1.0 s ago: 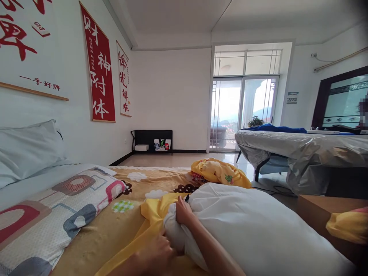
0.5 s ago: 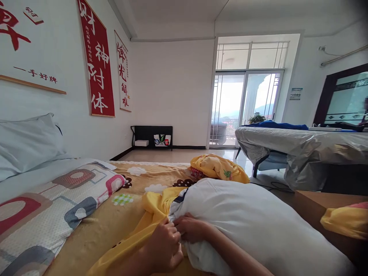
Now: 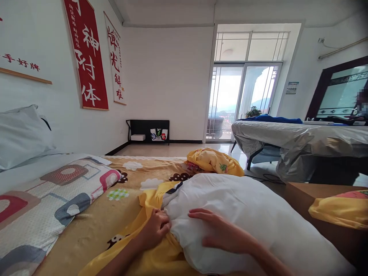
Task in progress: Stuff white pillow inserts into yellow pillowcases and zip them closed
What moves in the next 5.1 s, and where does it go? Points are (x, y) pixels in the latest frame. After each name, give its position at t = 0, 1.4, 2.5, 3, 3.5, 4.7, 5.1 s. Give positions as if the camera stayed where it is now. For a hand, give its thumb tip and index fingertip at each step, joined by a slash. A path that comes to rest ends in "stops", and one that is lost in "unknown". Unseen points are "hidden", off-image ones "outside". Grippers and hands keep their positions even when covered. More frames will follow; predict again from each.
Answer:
white pillow insert: (244, 219) (233, 223) (245, 218) (240, 222) (244, 224) (237, 221) (235, 217)
yellow printed pillowcase: (144, 234) (149, 253) (138, 240) (143, 243) (146, 239) (141, 230) (150, 235)
left hand: (171, 222)/(165, 229) (179, 244)/(171, 240) (165, 190)/(168, 185) (158, 199)/(164, 194) (176, 203)/(181, 199) (192, 270)/(183, 265) (204, 240)/(201, 230)
right hand: (200, 244)/(187, 218) outside/(186, 269) (175, 224)/(165, 215) (188, 211)/(178, 202) (168, 213)/(165, 203) (199, 216)/(190, 217) (214, 258)/(200, 241)

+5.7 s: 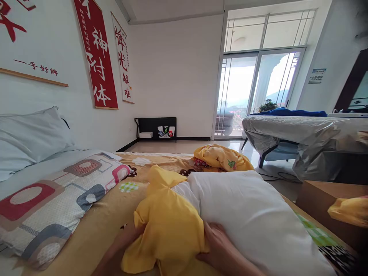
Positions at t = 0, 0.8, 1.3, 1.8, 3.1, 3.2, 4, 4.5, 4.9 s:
white pillow insert: (241, 215) (235, 218) (231, 219) hidden (240, 208) (239, 208) (248, 206) (254, 205) (253, 215)
yellow printed pillowcase: (166, 222) (165, 231) (165, 237) (151, 233) (131, 205) (128, 202) (162, 188) (154, 191) (159, 188)
left hand: (150, 222)/(152, 222) (133, 213)/(140, 213) (126, 254)/(120, 260) (124, 256)/(125, 257) (158, 193)/(166, 187) (157, 187)/(163, 181) (219, 199)/(221, 192) (205, 199)/(203, 201) (213, 186)/(211, 187)

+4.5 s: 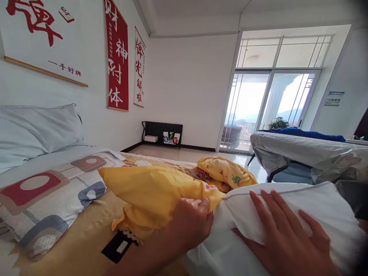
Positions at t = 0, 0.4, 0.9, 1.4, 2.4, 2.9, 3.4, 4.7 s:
white pillow insert: (259, 226) (256, 238) (266, 235) (251, 227) (260, 236) (260, 235) (196, 213) (203, 208)
yellow printed pillowcase: (155, 195) (160, 194) (166, 199) (168, 203) (165, 200) (158, 196) (125, 213) (141, 212)
left hand: (206, 212)/(204, 215) (216, 200)/(214, 201) (226, 225)/(221, 228) (123, 205)/(111, 196) (123, 171)/(122, 176) unknown
right hand: (242, 226)/(242, 200) (213, 222)/(198, 219) (228, 179)/(220, 169) (189, 192)/(187, 182) (215, 189)/(221, 192) (236, 171)/(248, 174) (203, 199)/(197, 181) (176, 230)/(177, 229)

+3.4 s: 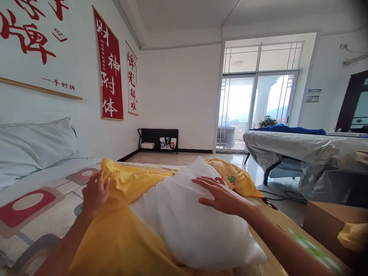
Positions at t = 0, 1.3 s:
white pillow insert: (193, 215) (201, 210)
yellow printed pillowcase: (124, 222) (139, 219)
left hand: (113, 176)/(110, 173) (177, 200)/(169, 207)
right hand: (198, 200)/(192, 183) (175, 234)/(177, 233)

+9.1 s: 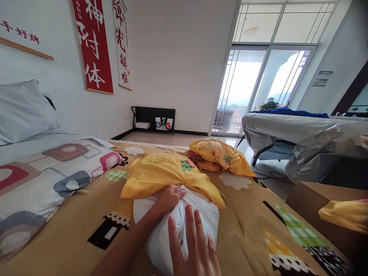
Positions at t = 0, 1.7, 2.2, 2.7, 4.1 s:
yellow printed pillowcase: (167, 176) (169, 174) (174, 183) (167, 177) (171, 183)
left hand: (186, 190)/(177, 196) (150, 176)/(155, 171) (158, 189)/(153, 190) (130, 206)/(133, 199) (159, 224)/(161, 234)

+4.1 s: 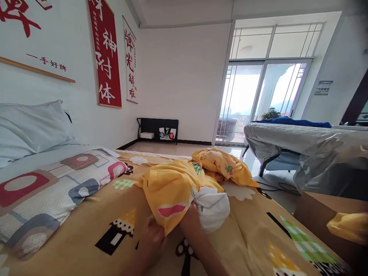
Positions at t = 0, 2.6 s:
yellow printed pillowcase: (173, 190) (174, 150)
left hand: (161, 229)/(163, 240) (165, 131)/(170, 133)

